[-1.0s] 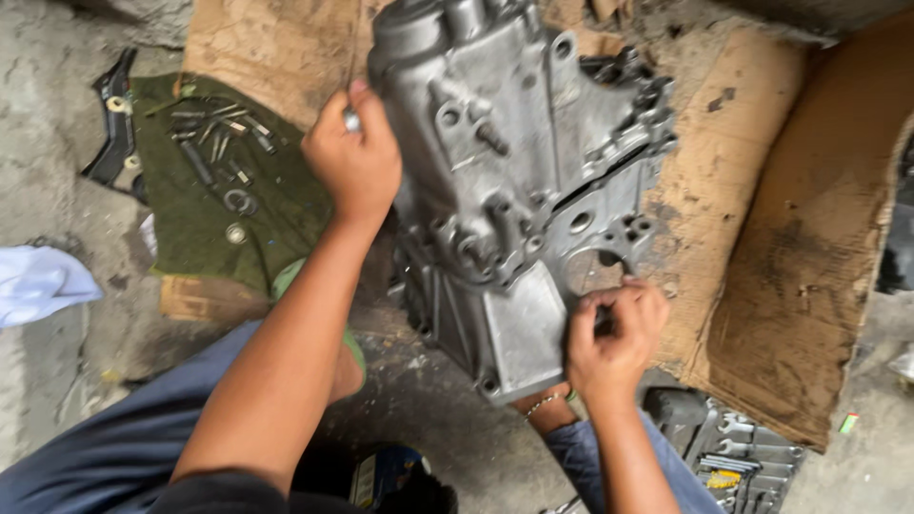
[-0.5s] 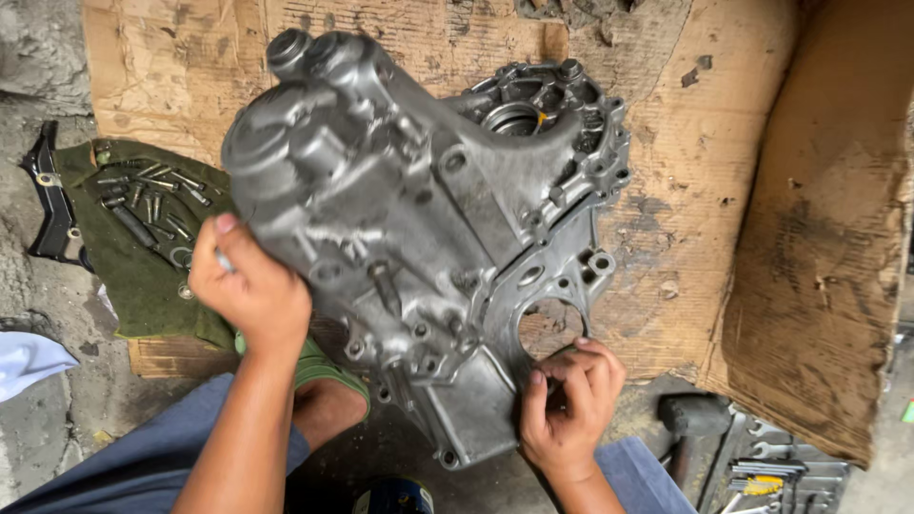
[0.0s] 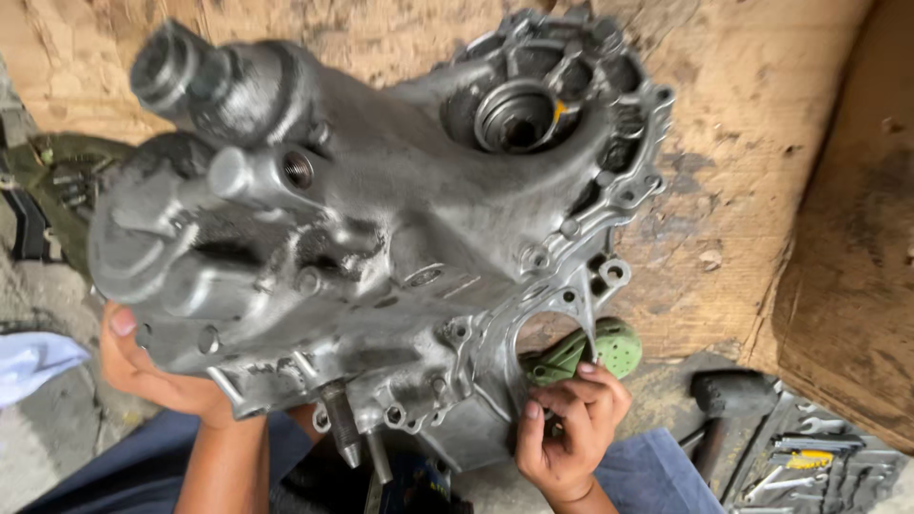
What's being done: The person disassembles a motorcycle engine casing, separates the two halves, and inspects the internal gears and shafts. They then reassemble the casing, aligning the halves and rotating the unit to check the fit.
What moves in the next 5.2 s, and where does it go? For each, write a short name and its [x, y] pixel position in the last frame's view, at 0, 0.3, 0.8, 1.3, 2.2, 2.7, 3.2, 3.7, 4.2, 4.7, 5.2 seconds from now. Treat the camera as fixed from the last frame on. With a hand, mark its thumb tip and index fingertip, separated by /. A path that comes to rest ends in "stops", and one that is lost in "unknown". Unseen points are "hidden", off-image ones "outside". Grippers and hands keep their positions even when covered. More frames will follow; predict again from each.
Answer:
silver metal engine casing: [393, 236] [380, 232] [390, 232] [392, 211] [404, 224] [368, 200] [396, 232] [387, 235] [399, 230] [411, 223] [406, 190]
left hand: [206, 333]/[131, 315] [216, 327]/[91, 309] [157, 271]/[85, 253] [97, 226]/[150, 234] [131, 247]/[189, 277] [83, 213]/[145, 221] [122, 260]/[178, 272] [138, 309]/[186, 309] [140, 259]/[180, 267] [150, 233]/[191, 237] [94, 157]/[130, 136]
right hand: [535, 400]/[536, 395] [528, 401]/[529, 399] [524, 390]/[526, 390] [518, 388]/[520, 378] [523, 393]/[536, 379] [506, 389]/[518, 376] [524, 394]/[534, 383] [529, 400]/[539, 388] [526, 380]/[536, 376] [524, 367]/[531, 367] [514, 356]/[522, 357]

